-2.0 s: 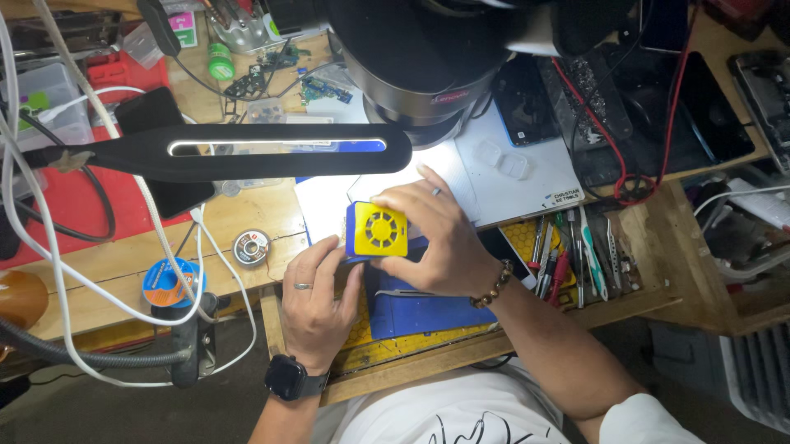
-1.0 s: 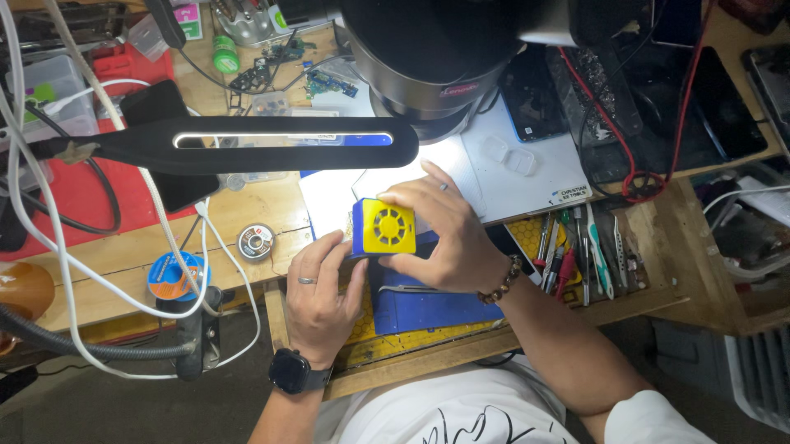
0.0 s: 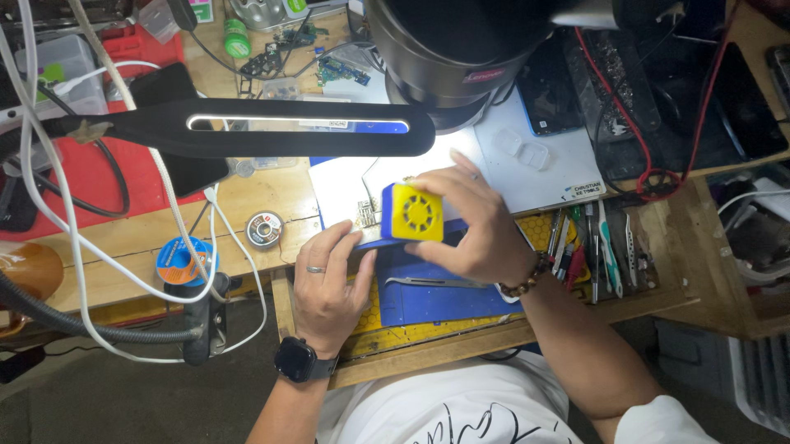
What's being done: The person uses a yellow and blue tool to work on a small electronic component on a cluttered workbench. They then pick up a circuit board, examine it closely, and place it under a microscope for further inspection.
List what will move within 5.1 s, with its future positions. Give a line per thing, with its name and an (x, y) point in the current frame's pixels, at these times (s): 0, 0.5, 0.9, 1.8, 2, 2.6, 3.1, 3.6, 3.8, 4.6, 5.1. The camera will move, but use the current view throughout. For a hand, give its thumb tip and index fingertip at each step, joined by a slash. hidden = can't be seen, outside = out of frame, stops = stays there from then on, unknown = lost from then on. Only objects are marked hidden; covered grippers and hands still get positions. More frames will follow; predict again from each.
yellow and blue mini fan: (413, 213) (412, 223) (414, 218) (425, 199) (432, 201) (409, 194) (374, 213) (381, 206) (393, 203) (378, 214) (404, 208)
right hand: (415, 248)/(415, 187) (414, 254)/(411, 194) (414, 254)/(414, 191) (421, 232)/(428, 170) (425, 236)/(431, 178) (410, 225)/(411, 166) (377, 244)/(364, 188) (384, 236)/(376, 178) (393, 232)/(387, 173) (383, 245)/(370, 186) (402, 239)/(398, 179)

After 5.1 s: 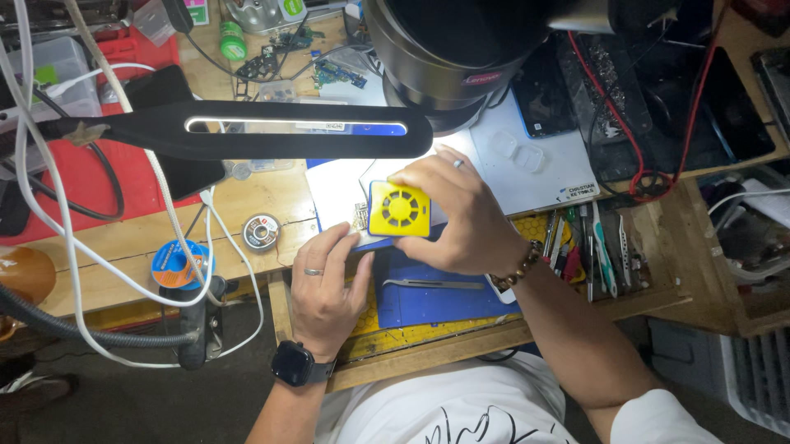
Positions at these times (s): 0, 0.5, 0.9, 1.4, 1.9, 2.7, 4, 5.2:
yellow and blue mini fan: (400, 210) (410, 208) (417, 202) (426, 190) (373, 201) (373, 205) (414, 185) (394, 211)
right hand: (399, 241)/(394, 181) (410, 242)/(407, 179) (416, 235)/(417, 173) (421, 219)/(425, 162) (374, 234)/(371, 174) (377, 238)/(371, 181) (407, 212)/(418, 160) (391, 242)/(392, 185)

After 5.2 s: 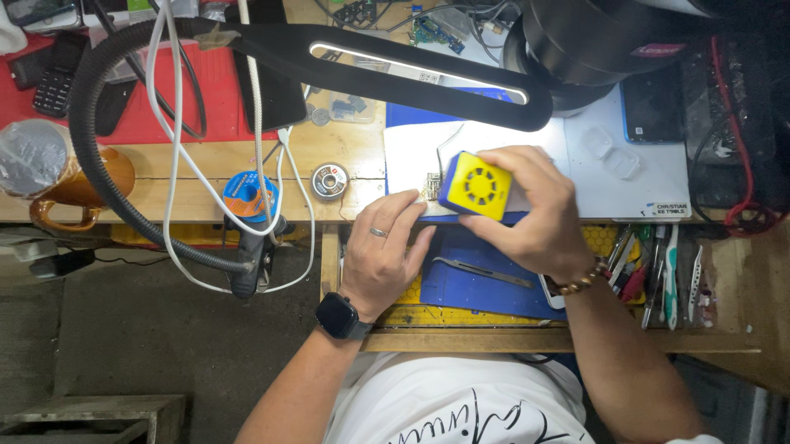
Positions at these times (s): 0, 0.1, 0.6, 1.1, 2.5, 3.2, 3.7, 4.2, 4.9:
yellow and blue mini fan: (476, 186) (456, 181) (448, 180) (451, 181) (509, 183) (505, 174) (460, 181) (487, 187) (499, 181)
right hand: (464, 217)/(482, 158) (447, 214)/(460, 154) (445, 213)/(451, 154) (446, 215)/(455, 155) (499, 214)/(514, 155) (493, 205)/(511, 145) (453, 212)/(462, 150) (476, 219)/(493, 157) (486, 212)/(506, 149)

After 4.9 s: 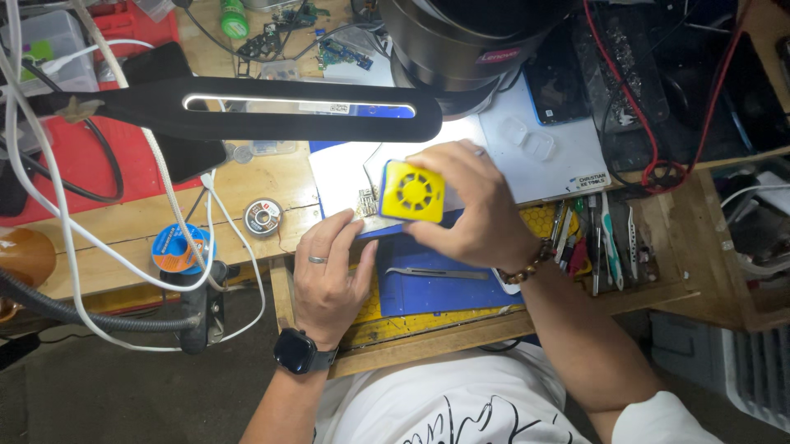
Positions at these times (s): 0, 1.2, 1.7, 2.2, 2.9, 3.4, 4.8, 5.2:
yellow and blue mini fan: (412, 192) (408, 201) (405, 202) (404, 211) (382, 195) (369, 202) (393, 205) (373, 229)
left hand: (370, 244)/(358, 222) (368, 244)/(356, 221) (367, 245)/(355, 222) (369, 245)/(357, 223) (367, 248)/(355, 224) (363, 249)/(350, 222) (393, 250)/(358, 190) (377, 257)/(350, 202)
right hand: (409, 224)/(410, 161) (406, 233)/(409, 174) (403, 235)/(407, 172) (403, 242)/(405, 184) (383, 226)/(383, 168) (370, 232)/(367, 176) (401, 233)/(398, 172) (396, 253)/(385, 188)

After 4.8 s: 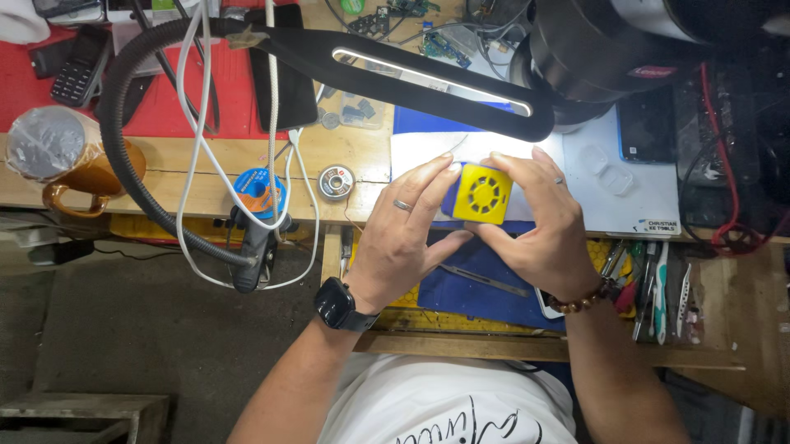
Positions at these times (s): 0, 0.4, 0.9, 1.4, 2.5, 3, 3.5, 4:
yellow and blue mini fan: (479, 194) (450, 213) (427, 204) (426, 202) (443, 191) (466, 197) (439, 207) (434, 209)
left hand: (464, 237)/(457, 168) (445, 240)/(440, 179) (428, 234)/(417, 168) (426, 235)/(417, 168) (443, 221)/(433, 154) (463, 227)/(462, 166) (433, 238)/(430, 176) (427, 241)/(424, 179)
right hand: (473, 223)/(493, 163) (464, 241)/(482, 174) (452, 233)/(485, 194) (450, 236)/(468, 189) (469, 222)/(489, 174) (486, 227)/(508, 184) (461, 242)/(489, 187) (455, 238)/(471, 191)

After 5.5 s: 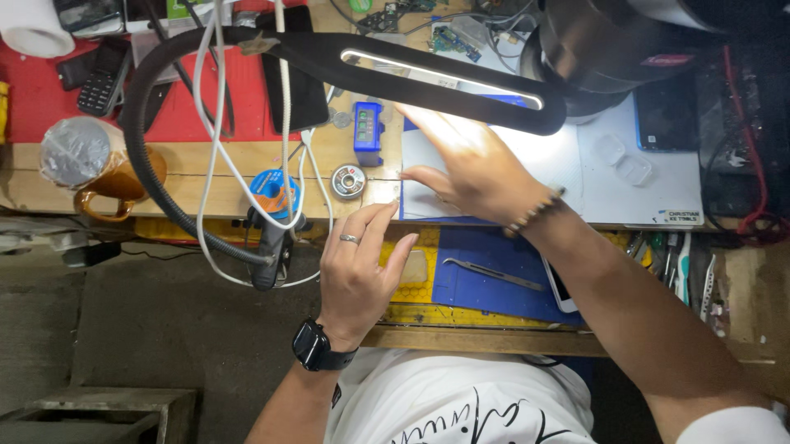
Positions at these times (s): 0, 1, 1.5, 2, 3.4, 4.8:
narrow phone circuit board with black lead: (441, 197) (480, 190) (479, 190) (477, 190) (475, 160) (472, 166)
left hand: (409, 238)/(392, 204) (456, 206)/(451, 156) (455, 205)/(452, 159) (452, 202)/(450, 160) (465, 182)/(455, 164) (473, 177)/(478, 168)
right hand: (403, 177)/(399, 105) (508, 205)/(511, 182) (506, 202)/(509, 183) (505, 202)/(508, 185) (501, 185)/(494, 161) (497, 183)/(487, 170)

